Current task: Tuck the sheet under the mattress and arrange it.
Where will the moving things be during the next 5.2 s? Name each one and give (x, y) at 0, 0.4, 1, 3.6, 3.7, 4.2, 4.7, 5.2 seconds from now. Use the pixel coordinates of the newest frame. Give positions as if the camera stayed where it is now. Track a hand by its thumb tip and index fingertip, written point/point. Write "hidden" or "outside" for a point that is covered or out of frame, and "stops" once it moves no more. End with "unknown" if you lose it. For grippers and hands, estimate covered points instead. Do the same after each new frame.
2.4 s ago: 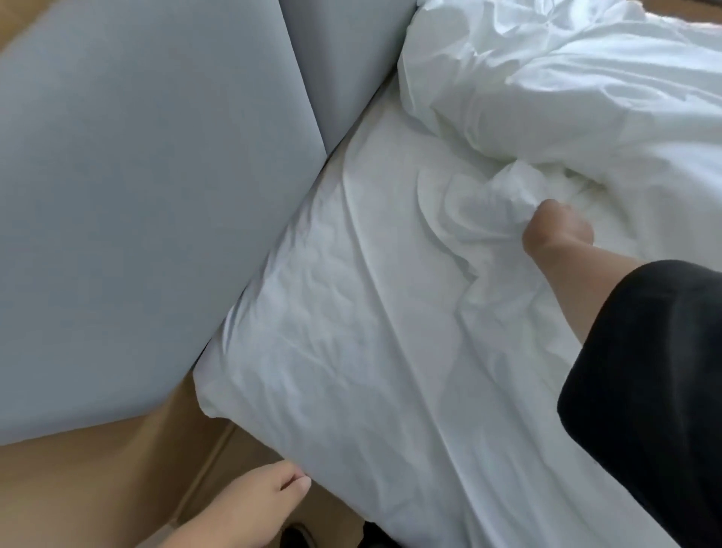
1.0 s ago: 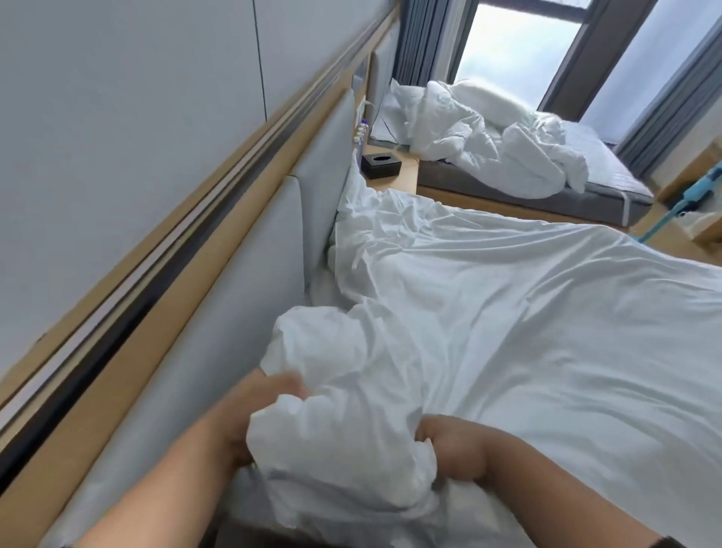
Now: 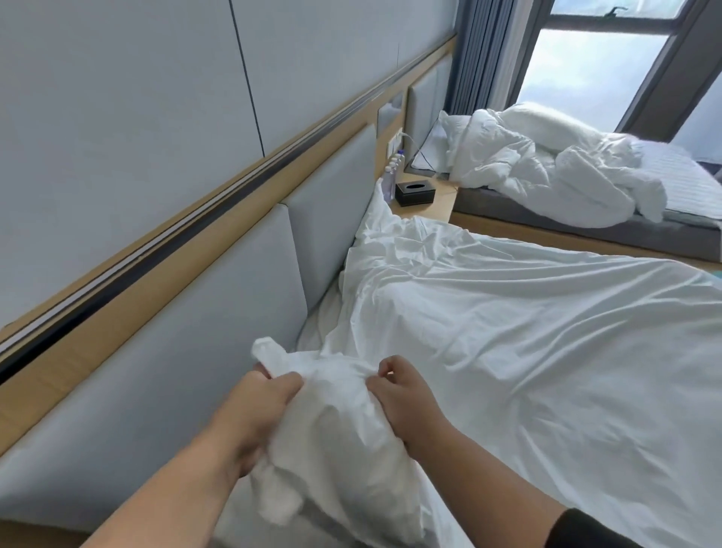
white sheet (duvet cover): (508, 379) (555, 363) (532, 358) hidden (506, 352) (523, 381) (555, 399) (557, 397)
left hand: (305, 382)/(309, 381) (387, 380)/(400, 375) (392, 375)/(400, 379) unknown
right hand: (369, 384)/(374, 383) (402, 366)/(404, 373) (422, 392)/(414, 385) unknown

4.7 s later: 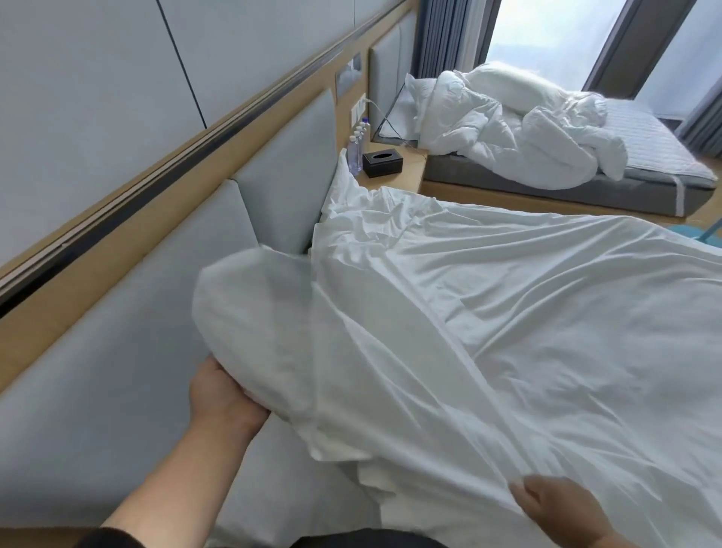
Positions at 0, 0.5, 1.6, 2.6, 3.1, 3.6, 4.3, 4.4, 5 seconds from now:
white sheet (duvet cover): (508, 356) (503, 354) (329, 423) (369, 363) (358, 325) (355, 321) (385, 308) (388, 303) (412, 315)
left hand: (234, 348)/(246, 319) (318, 398)/(331, 385) (84, 495)/(92, 486) (173, 517)/(178, 525) (259, 411)/(255, 423) (304, 364)/(303, 364) (279, 348)/(284, 350) (284, 339)/(289, 340) (322, 359)/(307, 364)
right hand: (508, 478)/(541, 502) (323, 410)/(302, 390) outside (259, 501)/(266, 503) (334, 394)/(350, 385) (326, 386)/(327, 398) (403, 318)/(405, 326) (404, 322)/(418, 330) (450, 371)/(472, 364)

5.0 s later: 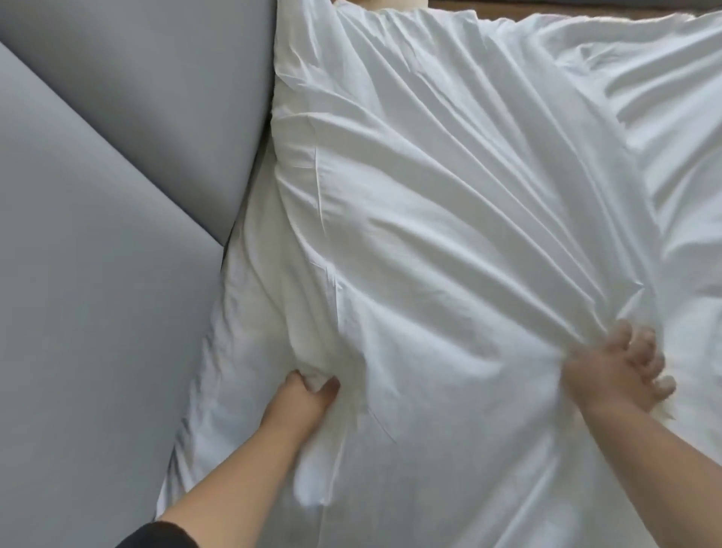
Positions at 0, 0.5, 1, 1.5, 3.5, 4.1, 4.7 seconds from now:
white sheet (duvet cover): (519, 277) (516, 311) (515, 311) (467, 260) (456, 217) (442, 225) (438, 256)
left hand: (339, 373)/(311, 375) (260, 458)/(282, 442) (248, 390)/(245, 387) (332, 361)/(365, 320) (311, 374)/(314, 376) (289, 233)/(291, 220) (275, 287)/(227, 253)
right hand: (581, 360)/(616, 337) (328, 435)/(394, 368) (371, 446)/(380, 414) (349, 239)/(370, 251) (313, 365)/(314, 369) (324, 311)/(341, 279) (294, 418)/(309, 367)

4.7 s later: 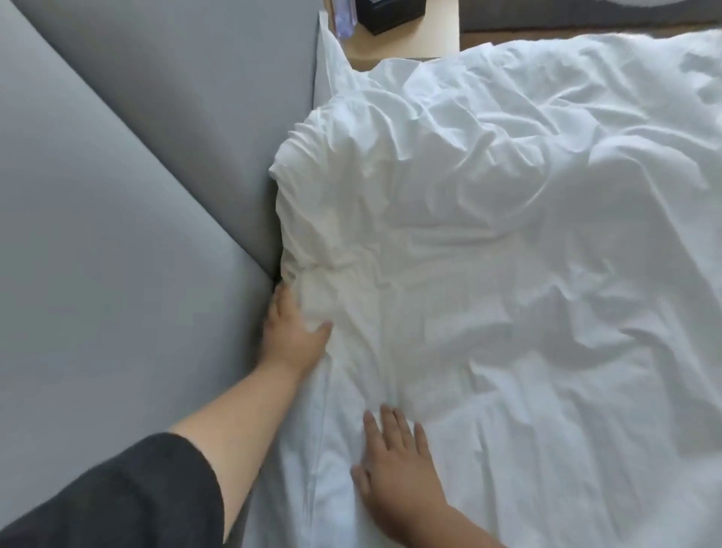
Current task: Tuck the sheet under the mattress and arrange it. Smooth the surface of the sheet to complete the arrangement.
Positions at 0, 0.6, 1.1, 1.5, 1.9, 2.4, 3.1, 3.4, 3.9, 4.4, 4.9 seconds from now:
white sheet (duvet cover): (530, 294) (442, 397) (432, 521) (474, 496) outside stops
left hand: (331, 322)/(282, 288) outside outside outside outside outside unknown
right hand: (353, 466)/(365, 407) outside outside outside outside outside unknown

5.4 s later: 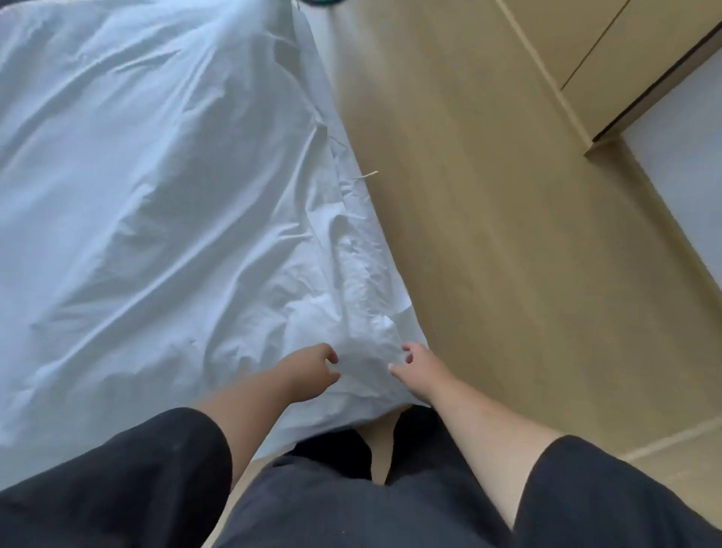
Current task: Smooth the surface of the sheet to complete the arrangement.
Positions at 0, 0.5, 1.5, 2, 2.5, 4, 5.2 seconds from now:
white sheet (duvet cover): (147, 215) (131, 277) (13, 283) (37, 293) (14, 289) (119, 383) (102, 229)
left hand: (334, 370)/(335, 362) (333, 394)/(336, 405) (252, 400)/(281, 376) (256, 384)/(285, 357) (230, 409)/(240, 407) outside (591, 114)/(577, 135)
right hand: (388, 365)/(404, 345) (381, 319)/(367, 312) (339, 258)/(309, 241) (326, 259)/(307, 275) (334, 199)/(296, 207) (518, 364)/(510, 360) (668, 109)/(662, 117)

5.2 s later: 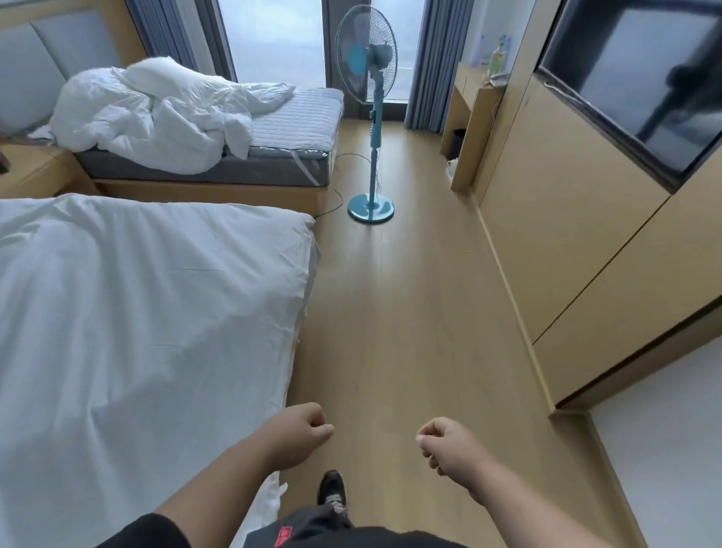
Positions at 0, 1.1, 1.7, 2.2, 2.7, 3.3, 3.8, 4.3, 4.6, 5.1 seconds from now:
white sheet (duvet cover): (113, 350) (113, 350) (113, 350) (113, 350) (113, 350) (230, 203) (188, 118) (178, 107) (141, 124) (107, 106)
left hand: (331, 426)/(320, 439) (330, 168)/(327, 175) (272, 152)/(273, 155) (259, 182)/(263, 183) (296, 207)/(313, 219) (288, 180)/(286, 188) (273, 123)/(268, 131) (251, 108)/(249, 126) (233, 131)/(254, 149) (206, 103)/(201, 100)
right hand: (423, 443)/(420, 447) (382, 173)/(381, 176) (309, 133)/(310, 136) (256, 159)/(260, 160) (255, 200)/(258, 199) (247, 193)/(258, 202) (212, 136)/(209, 146) (214, 129)/(212, 134) (203, 140)/(202, 149) (179, 133)/(180, 140)

